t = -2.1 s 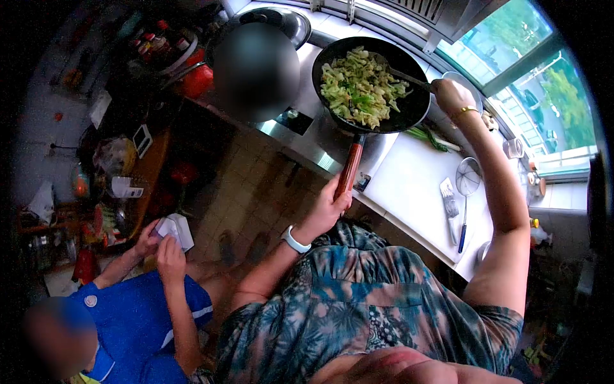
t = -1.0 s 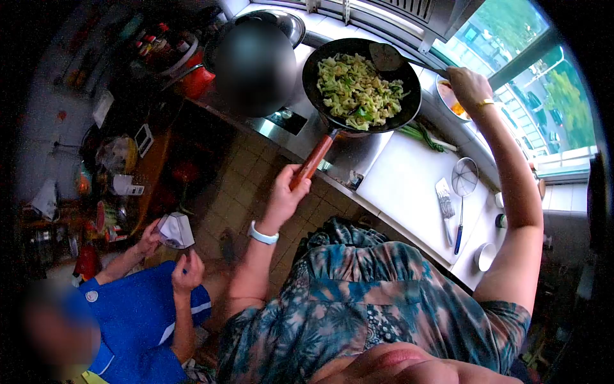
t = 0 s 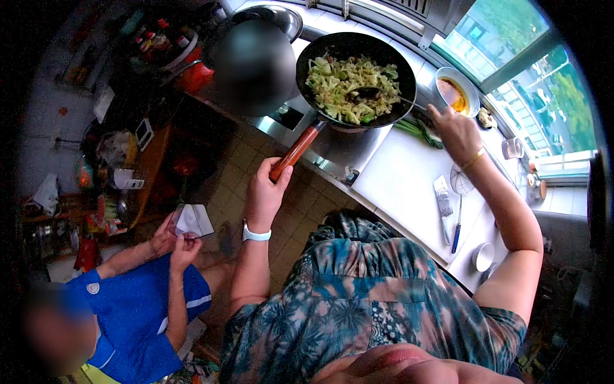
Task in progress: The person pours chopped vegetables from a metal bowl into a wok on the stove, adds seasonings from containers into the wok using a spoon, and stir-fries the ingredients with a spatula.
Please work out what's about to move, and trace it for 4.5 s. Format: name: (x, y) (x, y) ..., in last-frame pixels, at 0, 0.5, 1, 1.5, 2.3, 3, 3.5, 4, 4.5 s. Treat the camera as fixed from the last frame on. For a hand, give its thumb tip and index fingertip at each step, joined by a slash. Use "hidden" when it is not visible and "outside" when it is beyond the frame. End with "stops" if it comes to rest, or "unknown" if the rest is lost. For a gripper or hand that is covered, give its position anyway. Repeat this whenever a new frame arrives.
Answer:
metal spatula: (398, 99) (406, 88) (398, 102) stops
clear container of white seasoning: (193, 221) (193, 221) (193, 221) (215, 140) (300, 100) (314, 97) (283, 106) (276, 109) (289, 99)
small white-seasoning spoon: hidden hidden hidden hidden (322, 92) (343, 80) (369, 46) (408, 55) (353, 59)
left hand: (292, 169)/(283, 162) (284, 176)/(266, 160) (220, 209)/(215, 195) (241, 166)/(233, 150) (273, 96)/(287, 94) (289, 94)/(300, 94) (257, 110)/(266, 108) (249, 115)/(259, 112) (265, 100)/(274, 97)
right hand: (446, 121)/(437, 108) (437, 88)/(423, 75) (291, 184)/(267, 114) (259, 155)/(230, 87) (339, 93)/(342, 81) (366, 77)/(363, 79) (386, 47)/(386, 49) (425, 56)/(423, 56) (380, 69)/(379, 65)

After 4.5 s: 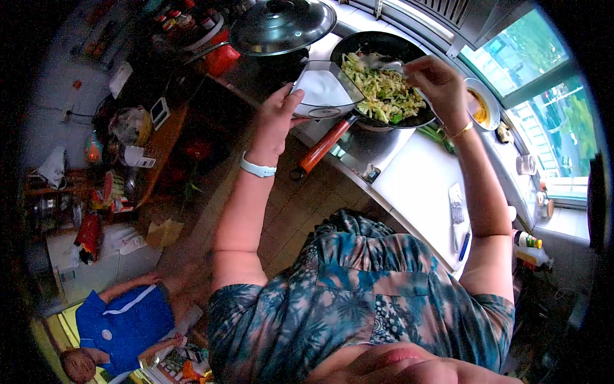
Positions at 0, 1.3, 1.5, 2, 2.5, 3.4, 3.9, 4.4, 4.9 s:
metal spatula: (397, 69) (397, 69) (397, 69) (397, 69) (397, 69) (397, 69) (397, 69) (397, 69) (422, 91)
clear container of white seasoning: (325, 90) (335, 94) (323, 95) (314, 98) (332, 94) (308, 99) (285, 108) (268, 111) (150, 184)
small white-seasoning spoon: (387, 61) (366, 91) (387, 56) (426, 89) (368, 89) (390, 44) (438, 72) (286, 92) hidden
left hand: (302, 89)/(308, 88) (311, 90)/(317, 89) (298, 94)/(305, 93) (285, 99)/(292, 96) (304, 94)/(304, 88) (284, 100)/(290, 96) (258, 114)/(266, 110) (252, 116)/(261, 108) (136, 203)/(143, 192)
right hand: (411, 73)/(410, 70) (392, 84)/(387, 86) (412, 62)/(409, 63) (442, 97)/(441, 95) (392, 94)/(391, 90) (412, 49)/(413, 49) (448, 78)/(447, 74) (304, 97)/(297, 84) (453, 130)/(449, 113)

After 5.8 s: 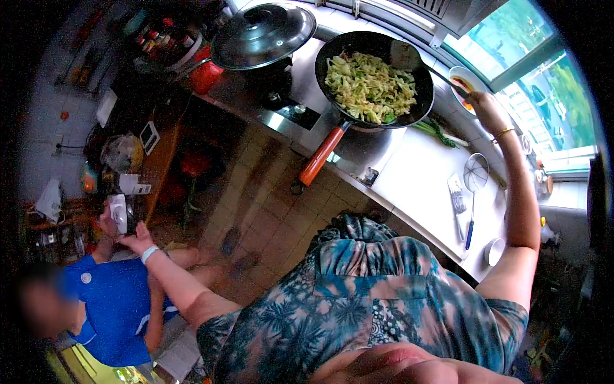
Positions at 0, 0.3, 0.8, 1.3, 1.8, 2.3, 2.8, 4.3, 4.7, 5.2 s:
metal spatula: (434, 73) (441, 76) (418, 74) (368, 75) (433, 74) (404, 69) (391, 129) (365, 46) (367, 65) (381, 35)
left hand: (125, 226)/(136, 222) (303, 169)/(301, 155) (322, 165)/(331, 163) (323, 164)/(334, 165) (317, 160)/(330, 159) (316, 160)/(328, 157) (316, 163)/(328, 161) (314, 157)/(325, 157) (307, 157)/(320, 156) (308, 167)/(321, 164)
right hand: (477, 95)/(476, 98) (472, 81)/(484, 85) (457, 89)/(462, 94) (417, 109)/(419, 117) (475, 104)/(482, 112) (443, 86)/(449, 87) (447, 189)/(441, 157) (404, 47)/(413, 43) (413, 73)/(420, 70) (421, 25)/(426, 27)

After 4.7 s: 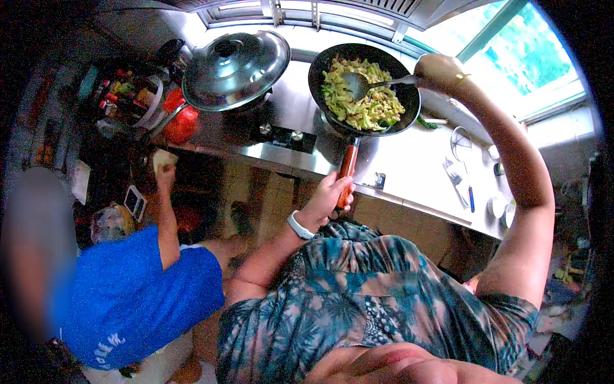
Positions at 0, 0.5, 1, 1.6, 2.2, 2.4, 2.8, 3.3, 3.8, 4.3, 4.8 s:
metal spatula: (384, 84) (381, 49) (392, 95) (400, 101) (395, 90) (378, 116) (412, 74) (380, 124) (398, 94) (406, 102) (409, 101)
left hand: (350, 178)/(356, 173) (351, 186)/(357, 180) (349, 181)/(355, 175) (351, 176)/(357, 172) (353, 178)/(358, 173) (351, 178)/(357, 174) (348, 180)/(355, 174) (341, 184)/(348, 179) (334, 169)/(349, 180) (305, 140)/(293, 134) (303, 140)/(294, 134)
right hand: (422, 85)/(425, 80) (412, 35)/(415, 37) (440, 113)/(429, 102) (444, 119)/(438, 114) (437, 114)/(429, 108) (425, 137)/(416, 132) (444, 100)/(440, 93) (421, 145)/(414, 136) (433, 123)/(425, 110) (437, 148)/(434, 131) (437, 150)/(435, 131)

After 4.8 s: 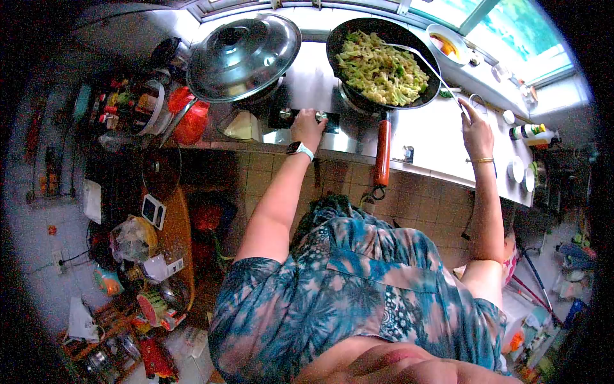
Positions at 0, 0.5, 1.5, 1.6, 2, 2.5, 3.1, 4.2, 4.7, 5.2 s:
black wok with wooden handle: (384, 64) (384, 64) (384, 64) (384, 64) (384, 64) (385, 64) (397, 50) stops
metal spatula: (433, 70) (424, 67) (442, 71) (444, 72) (452, 90) (451, 59) (432, 64) (431, 58) stops
clear container of yellow seasoning: (242, 126) (242, 126) (242, 126) (242, 126) (242, 126) (242, 126) (242, 126) (282, 123) (308, 117) (329, 91)
small yellow-seasoning spoon: hidden hidden hidden hidden hidden hidden hidden (284, 104) (314, 95) (345, 75)
left hand: (327, 120)/(316, 115) (327, 118)/(313, 116) (328, 117)/(312, 117) (329, 118)/(311, 117) (376, 147)/(377, 145) (389, 170)/(385, 152) (239, 118)/(209, 120) (277, 131)/(264, 122) (311, 120)/(290, 115) (328, 94)/(305, 86)
right hand: (467, 118)/(462, 99) (461, 110)/(454, 93) (481, 104)/(474, 91) (483, 104)/(477, 91) (496, 97)/(492, 98) (481, 65)/(486, 68) (463, 93)/(461, 87) (317, 106)/(309, 99) (333, 99)/(330, 92) (369, 80)/(369, 83)

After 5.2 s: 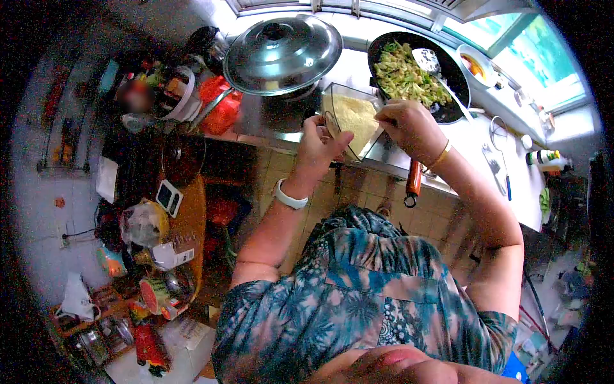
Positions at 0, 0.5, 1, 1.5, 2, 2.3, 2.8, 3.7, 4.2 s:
clear container of yellow seasoning: (352, 119) (382, 97) (336, 104) (243, 148) (297, 101) (353, 85) (365, 86) (264, 168) (306, 140)
small yellow-seasoning spoon: (365, 115) (402, 91) (428, 50) (452, 55) (458, 59) (387, 77) (388, 81) (443, 90) (379, 96)
left hand: (349, 132)/(329, 118) (380, 102)/(362, 99) (332, 115)/(326, 111) (229, 165)/(236, 158) (281, 112)/(279, 101) (344, 92)/(332, 86) (359, 89)/(350, 89) (249, 180)/(257, 172) (292, 150)/(293, 145)
right hand: (385, 121)/(386, 122) (426, 99)/(421, 97) (440, 58)/(439, 58) (468, 62)/(467, 60) (475, 73)/(474, 68) (417, 82)/(415, 77) (411, 81)/(406, 81) (457, 92)/(456, 90) (407, 99)/(403, 94)

